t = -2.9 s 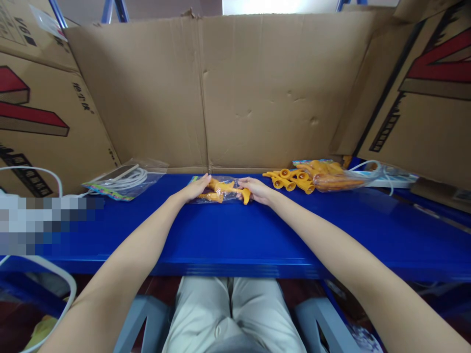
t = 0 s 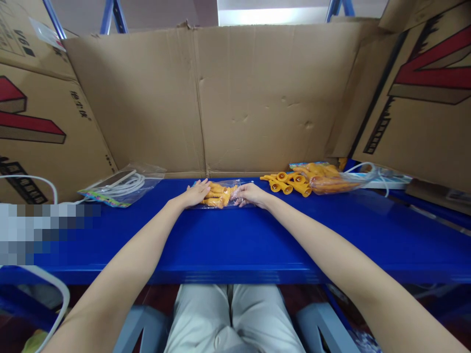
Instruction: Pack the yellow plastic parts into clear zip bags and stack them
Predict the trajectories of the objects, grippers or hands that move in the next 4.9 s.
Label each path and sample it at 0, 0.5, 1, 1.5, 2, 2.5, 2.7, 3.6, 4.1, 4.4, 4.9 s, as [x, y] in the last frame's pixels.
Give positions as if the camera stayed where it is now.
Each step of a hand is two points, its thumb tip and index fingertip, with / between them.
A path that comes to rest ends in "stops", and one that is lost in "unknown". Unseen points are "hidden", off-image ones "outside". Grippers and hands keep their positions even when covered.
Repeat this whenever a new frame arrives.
yellow plastic part: [271, 179] [271, 179] [260, 176] [245, 190] [236, 188] [236, 191] [236, 193] [229, 194] [225, 195] stops
left hand: [210, 187]/[212, 182] [203, 183]/[203, 179] [204, 183]/[203, 181] [205, 184]/[205, 182] [208, 182]/[209, 181] [212, 178]/[220, 185] [212, 176]/[220, 184] [209, 175]/[216, 180] [211, 177]/[215, 180] [213, 185]/[211, 179] [209, 177]/[216, 182]
right hand: [232, 198]/[231, 197] [271, 184]/[272, 181] [263, 177]/[264, 172] [250, 193]/[242, 187] [247, 189]/[240, 186] [238, 196]/[234, 190] [235, 195]/[233, 190] unknown

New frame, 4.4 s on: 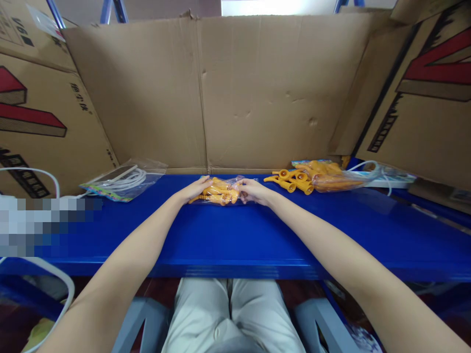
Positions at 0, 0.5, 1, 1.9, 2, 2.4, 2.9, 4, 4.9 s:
clear zip bag with colorful header: [220, 191] [220, 191] [220, 191] [220, 190] [220, 190] [220, 191] [221, 190] [223, 201] [233, 207]
left hand: [214, 181]/[212, 175] [211, 173]/[217, 178] [212, 178]/[214, 179] [209, 175]/[215, 180] [209, 176]/[214, 180] [210, 177]/[214, 181] [211, 178]/[215, 180] [211, 180]/[208, 190] [216, 185]/[210, 191]
right hand: [231, 187]/[235, 185] [233, 192]/[233, 185] [236, 193]/[233, 187] [233, 194]/[224, 185] [232, 195]/[224, 187] [232, 195]/[227, 186] [237, 177]/[237, 184] [251, 178]/[250, 183] [244, 187]/[246, 185]

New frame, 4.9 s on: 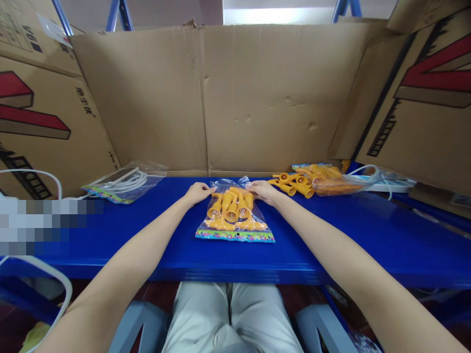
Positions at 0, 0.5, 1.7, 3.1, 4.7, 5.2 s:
clear zip bag with colorful header: [233, 210] [232, 211] [232, 213] [224, 220] hidden [329, 171]
left hand: [216, 188]/[210, 194] [213, 185]/[210, 185] [203, 194]/[207, 199] [211, 186]/[217, 190] [205, 181]/[210, 178] [205, 182]/[211, 179]
right hand: [244, 190]/[246, 188] [246, 187]/[246, 186] [256, 194]/[252, 196] [238, 197]/[235, 197] unknown

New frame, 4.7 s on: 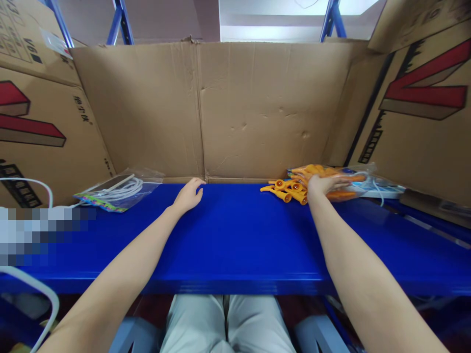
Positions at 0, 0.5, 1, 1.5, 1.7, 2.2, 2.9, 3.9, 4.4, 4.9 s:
clear zip bag with colorful header: [121, 189] [121, 189] [122, 189] [140, 194] [159, 193] [180, 191] [197, 193] [203, 196] stops
yellow plastic part: [277, 193] [277, 193] [277, 193] [275, 191] [274, 190] [272, 189] [254, 195] [252, 182] [245, 200] [243, 199]
left hand: [201, 188]/[207, 185] [202, 189]/[207, 186] [173, 193]/[162, 186] [175, 197]/[169, 193] [182, 200]/[183, 195] [189, 205]/[203, 195] [200, 202]/[208, 197] [208, 201]/[202, 194] [207, 204]/[203, 195] [206, 204]/[205, 197]

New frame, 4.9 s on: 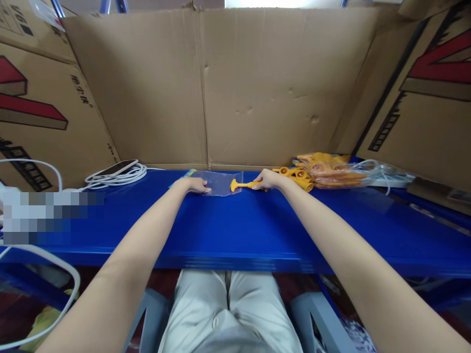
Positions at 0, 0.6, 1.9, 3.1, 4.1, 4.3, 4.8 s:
clear zip bag with colorful header: [210, 183] [207, 183] [218, 184] [239, 184] [225, 183] [216, 181] [215, 182]
yellow plastic part: [247, 185] [244, 186] [227, 188] [219, 187] [214, 189] [208, 187] [207, 188]
left hand: [210, 190]/[208, 184] [223, 183]/[218, 188] [195, 172]/[191, 176] [207, 172]/[208, 180] [206, 179]/[207, 182] [200, 180]/[199, 179] [199, 181]/[201, 182]
right hand: [252, 190]/[251, 188] [249, 190]/[248, 188] [234, 193]/[235, 192] [231, 190]/[228, 189] [243, 182]/[236, 181] [267, 174]/[261, 174] [278, 183]/[282, 177]

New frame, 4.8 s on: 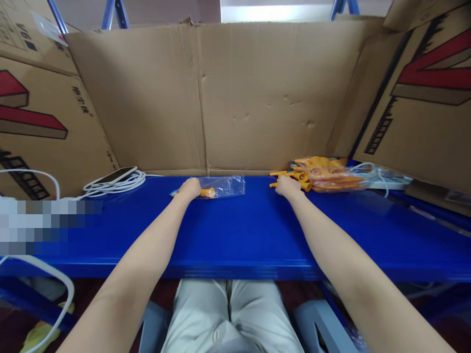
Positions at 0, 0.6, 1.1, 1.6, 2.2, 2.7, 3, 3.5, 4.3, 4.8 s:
clear zip bag with colorful header: [214, 187] [216, 188] [216, 188] [220, 190] [231, 193] [228, 192] stops
yellow plastic part: [206, 193] [207, 193] [207, 193] [210, 195] [218, 198] [217, 197] [216, 197] [215, 197] [215, 199] [217, 200]
yellow plastic part: [281, 184] [262, 188] [266, 195] [243, 192] [239, 192] [235, 191] [226, 188] stops
yellow plastic part: [280, 174] [267, 178] stops
left hand: [198, 187]/[200, 187] [200, 186]/[202, 187] [200, 187]/[202, 188] [205, 186]/[209, 189] [217, 190]/[217, 190] [215, 179]/[216, 185] [212, 174]/[215, 182] [212, 171]/[215, 182] [212, 171]/[215, 184] [220, 187]/[222, 183]
right hand: [277, 188]/[280, 181] [263, 191]/[260, 185] [263, 194]/[262, 190] [248, 193]/[248, 194] [242, 174]/[245, 187] [241, 196]/[241, 195] [234, 193]/[233, 189] [229, 194]/[232, 189] [230, 199]/[227, 196] [231, 202]/[226, 197]

